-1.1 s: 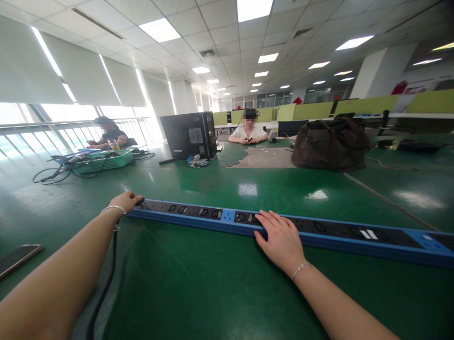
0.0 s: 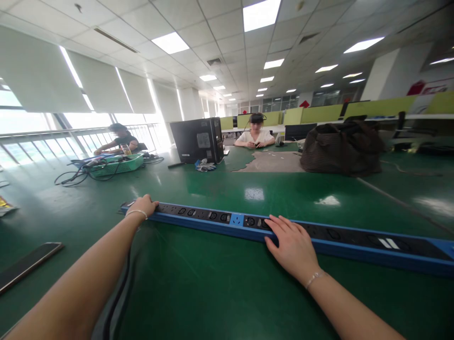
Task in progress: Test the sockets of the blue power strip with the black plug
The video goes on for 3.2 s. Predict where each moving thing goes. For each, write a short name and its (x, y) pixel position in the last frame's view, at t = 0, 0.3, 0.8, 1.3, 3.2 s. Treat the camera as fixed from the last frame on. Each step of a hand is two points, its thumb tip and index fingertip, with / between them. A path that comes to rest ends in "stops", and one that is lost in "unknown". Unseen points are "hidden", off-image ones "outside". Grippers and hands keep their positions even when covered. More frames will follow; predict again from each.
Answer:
black plug with cable: (148, 201) (149, 201) (150, 202) (151, 202) (157, 194)
left hand: (158, 202)/(151, 203) (159, 202)/(152, 201) (158, 201)/(151, 201) (158, 203)/(151, 203) (158, 191)/(154, 198)

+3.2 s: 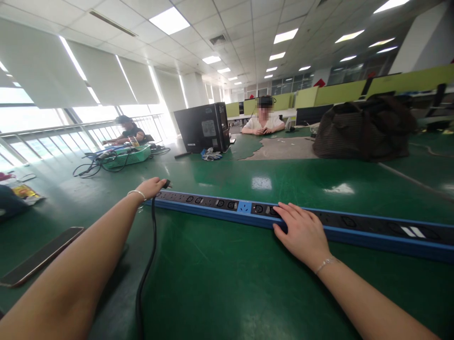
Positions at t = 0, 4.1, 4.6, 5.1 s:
black plug with cable: (165, 183) hidden hidden (206, 195)

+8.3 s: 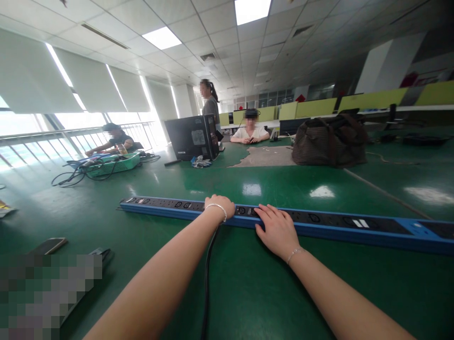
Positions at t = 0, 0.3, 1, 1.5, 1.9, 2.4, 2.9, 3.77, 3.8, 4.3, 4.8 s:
black plug with cable: (228, 205) (228, 207) (229, 209) (229, 209) (229, 209) (229, 209) (227, 210) (233, 202) (233, 202) (274, 205) (270, 206)
left hand: (234, 203)/(227, 206) (234, 202)/(227, 206) (224, 209)/(225, 205) (225, 211)/(228, 205) (231, 215)/(229, 205) (230, 214)/(230, 206) (227, 213)/(229, 206) (229, 217)/(228, 205) (230, 217)/(228, 205) (233, 220)/(228, 204) (234, 219)/(228, 204)
right hand: (259, 223)/(255, 210) (259, 223)/(255, 210) (261, 224)/(258, 210) (261, 224)/(258, 211) (261, 224)/(259, 210) (261, 224)/(258, 210) (230, 220)/(227, 205) (232, 205)/(230, 197) (232, 205)/(231, 197) (275, 200)/(271, 199) (270, 205)/(267, 204)

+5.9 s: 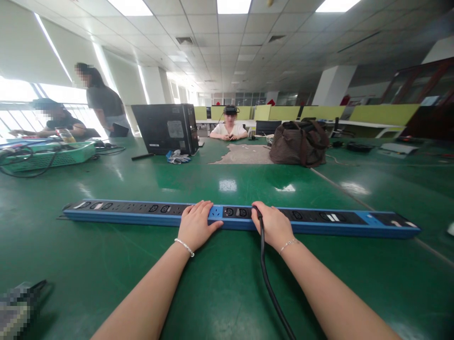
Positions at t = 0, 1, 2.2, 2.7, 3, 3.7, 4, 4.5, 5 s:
black plug with cable: (256, 211) (254, 210) (255, 210) (256, 210) (257, 209) (296, 189) (320, 208) (314, 212) (312, 214)
left hand: (220, 221)/(214, 205) (232, 227)/(230, 210) (227, 227)/(230, 209) stops
right hand: (255, 210)/(252, 208) (255, 212)/(251, 205) (254, 210)/(252, 206) (254, 210)/(252, 205) (255, 209)/(252, 204) (304, 183)/(295, 180) (323, 202)/(316, 200) (315, 211)/(308, 207) (312, 214)/(305, 208)

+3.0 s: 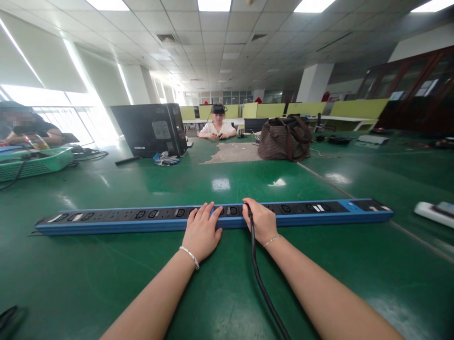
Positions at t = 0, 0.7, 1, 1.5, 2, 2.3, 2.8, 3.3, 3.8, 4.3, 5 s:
black plug with cable: (247, 206) (283, 183) (306, 200) (301, 203) stops
right hand: (245, 206)/(242, 201) (288, 177)/(281, 175) (308, 193)/(302, 192) (302, 202)/(295, 199) stops

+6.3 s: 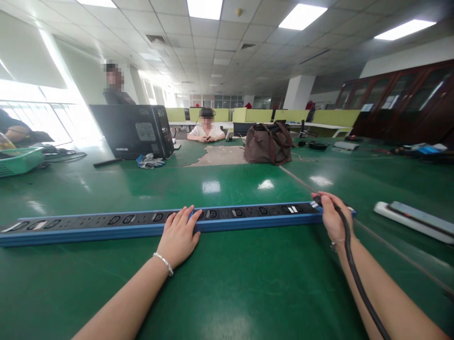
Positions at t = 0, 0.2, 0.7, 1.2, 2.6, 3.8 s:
black plug with cable: (318, 200) (315, 202) (314, 202) (314, 202) (308, 201) (310, 204)
right hand: (322, 196)/(317, 194) (315, 198)/(310, 196) (314, 198)/(309, 196) (312, 199)/(308, 198) (307, 200)/(303, 197) (309, 204)/(304, 201)

